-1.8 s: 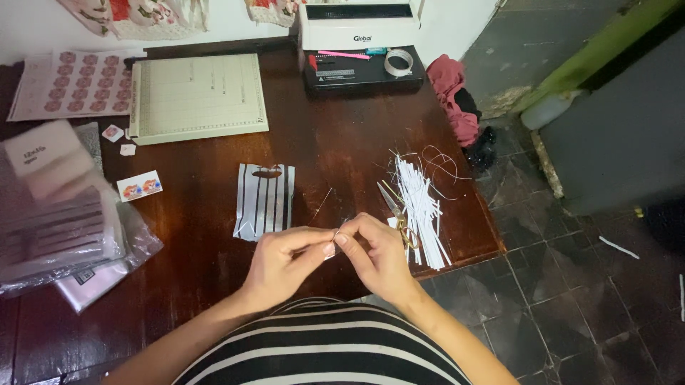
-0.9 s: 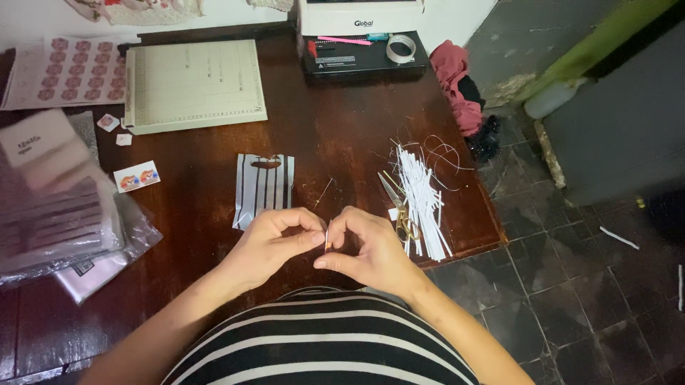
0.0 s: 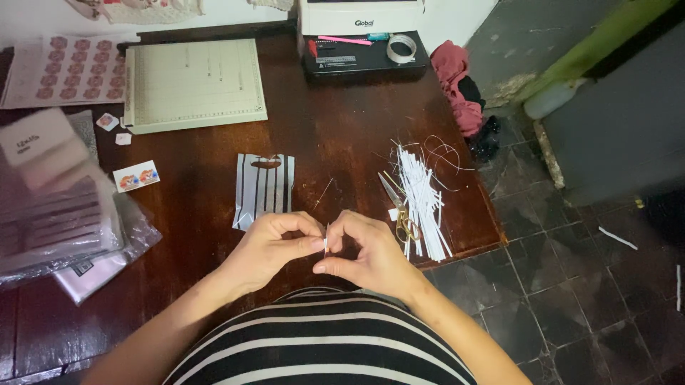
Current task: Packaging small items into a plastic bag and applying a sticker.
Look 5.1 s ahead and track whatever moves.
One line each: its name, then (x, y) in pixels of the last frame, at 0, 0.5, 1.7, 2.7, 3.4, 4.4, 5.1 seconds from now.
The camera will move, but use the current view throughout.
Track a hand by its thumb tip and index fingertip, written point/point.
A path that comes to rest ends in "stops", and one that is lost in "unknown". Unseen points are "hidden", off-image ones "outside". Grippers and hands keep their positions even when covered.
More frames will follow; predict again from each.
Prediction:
colorful square logo sticker: (326, 242) (325, 241) (323, 243) (385, 211) (369, 204) (290, 145) (312, 144)
white square sticker backing paper: (325, 242) (324, 241) (322, 241) (360, 204) hidden (368, 200) (368, 200)
left hand: (320, 245)/(323, 245) (321, 245)/(324, 245) (317, 238)/(323, 238) (345, 196)/(349, 197) (354, 197)/(358, 199) (235, 167)/(223, 159) (241, 177)/(233, 175)
right hand: (316, 270)/(331, 246) (314, 270)/(329, 246) (314, 265)/(330, 243) (399, 222)/(402, 216) (381, 198)/(373, 176) (295, 163)/(300, 153) (298, 176)/(316, 153)

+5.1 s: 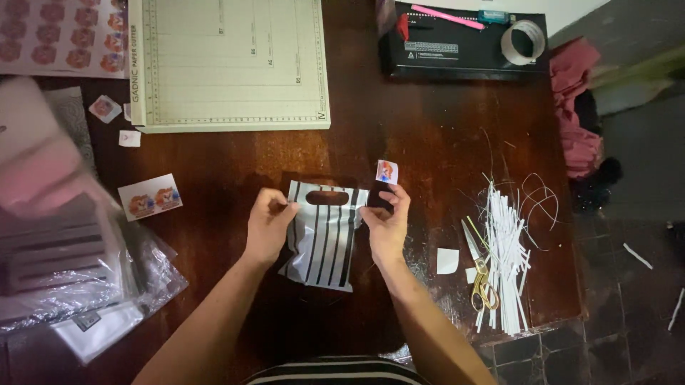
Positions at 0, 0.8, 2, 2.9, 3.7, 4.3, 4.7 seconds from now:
colorful square logo sticker: (387, 172) (385, 169) (396, 160) (337, 217) (329, 218) stops
silver and black striped plastic bag: (321, 235) (322, 231) (331, 218) stops
left hand: (295, 206)/(284, 201) (309, 201)/(311, 200) (309, 206)/(303, 206) (306, 206)/(298, 208) (308, 206)/(298, 209) stops
right hand: (363, 211)/(391, 186) (364, 207)/(390, 181) (370, 202)/(403, 173) (350, 213)/(356, 210) (341, 213)/(348, 210) (335, 213)/(350, 216) (333, 215)/(353, 220)

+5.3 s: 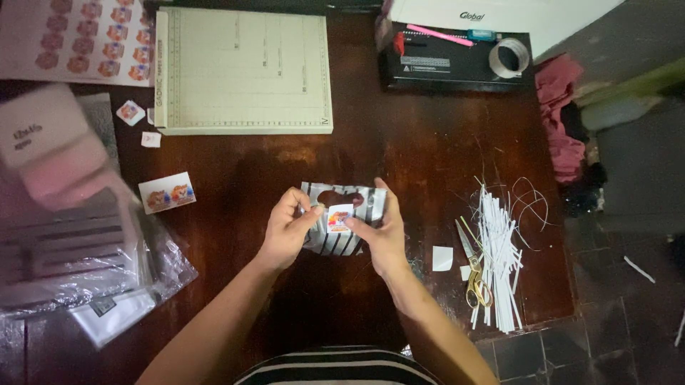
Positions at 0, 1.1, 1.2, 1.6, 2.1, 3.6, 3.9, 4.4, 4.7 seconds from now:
colorful square logo sticker: (339, 218) (339, 230) (339, 229) (340, 231) (340, 234) (340, 225) stops
left hand: (320, 209)/(308, 212) (330, 227)/(309, 179) (329, 226)/(310, 180) (328, 225)/(312, 184) (326, 226)/(312, 188) (310, 217)/(323, 212) (327, 225)/(322, 210) (315, 222)/(318, 217) (316, 220)/(324, 213)
right hand: (345, 223)/(376, 180) (346, 232)/(361, 197) (352, 228)/(368, 197) (368, 225)/(397, 225) (362, 235)/(384, 219) (359, 221)/(354, 217) (356, 223)/(350, 216) (354, 227)/(356, 220) (355, 227)/(356, 219)

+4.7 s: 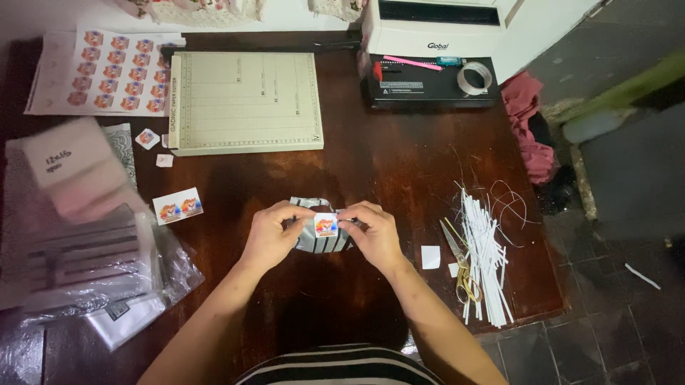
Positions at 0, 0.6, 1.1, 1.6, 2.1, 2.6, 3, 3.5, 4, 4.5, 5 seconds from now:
left hand: (304, 221)/(311, 213) (305, 230)/(309, 214) (318, 235)/(310, 226) (316, 232)/(309, 227) (313, 232)/(310, 226) (315, 233)/(310, 226) (317, 234)/(309, 224) (323, 233)/(316, 228) (320, 235)/(316, 231) (324, 234)/(321, 229) (316, 240)/(321, 202)
right hand: (341, 225)/(340, 217) (348, 221)/(346, 216) (340, 227)/(339, 221) (336, 225)/(335, 220) (337, 226)/(332, 217) (331, 233)/(333, 224) (332, 233)/(335, 225) (331, 232)/(337, 228) (328, 234)/(330, 228) (331, 235)/(334, 229) (334, 232)/(331, 216)

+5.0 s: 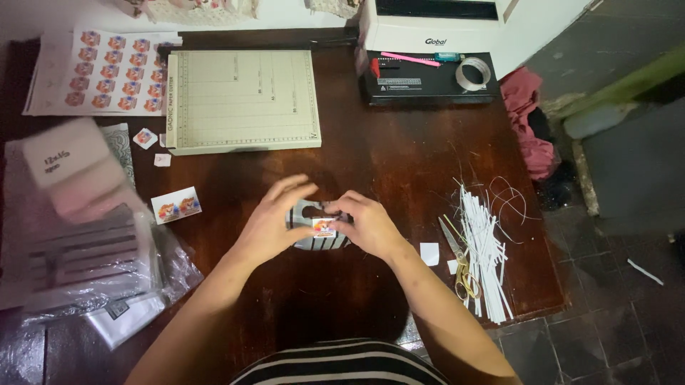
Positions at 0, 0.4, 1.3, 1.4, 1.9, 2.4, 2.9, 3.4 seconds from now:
colorful square logo sticker: (323, 228) (325, 204) (309, 204) (309, 202) (309, 203) (303, 206) stops
silver and black striped plastic bag: (321, 227) (324, 211) (313, 222) (311, 221) (310, 222) (303, 226) stops
left hand: (314, 236)/(318, 197) (309, 231)/(296, 194) (297, 249)/(288, 230) (293, 258)/(289, 247) (293, 264)/(287, 258) (280, 311)/(271, 293) (281, 347)/(269, 328) (323, 361)/(312, 345)
right hand: (331, 228)/(329, 211) (351, 202)/(367, 163) (335, 232)/(336, 223) (334, 233)/(334, 222) (336, 254)/(334, 244) (369, 280)/(365, 276) (501, 247)/(504, 244) (453, 266)/(467, 264)

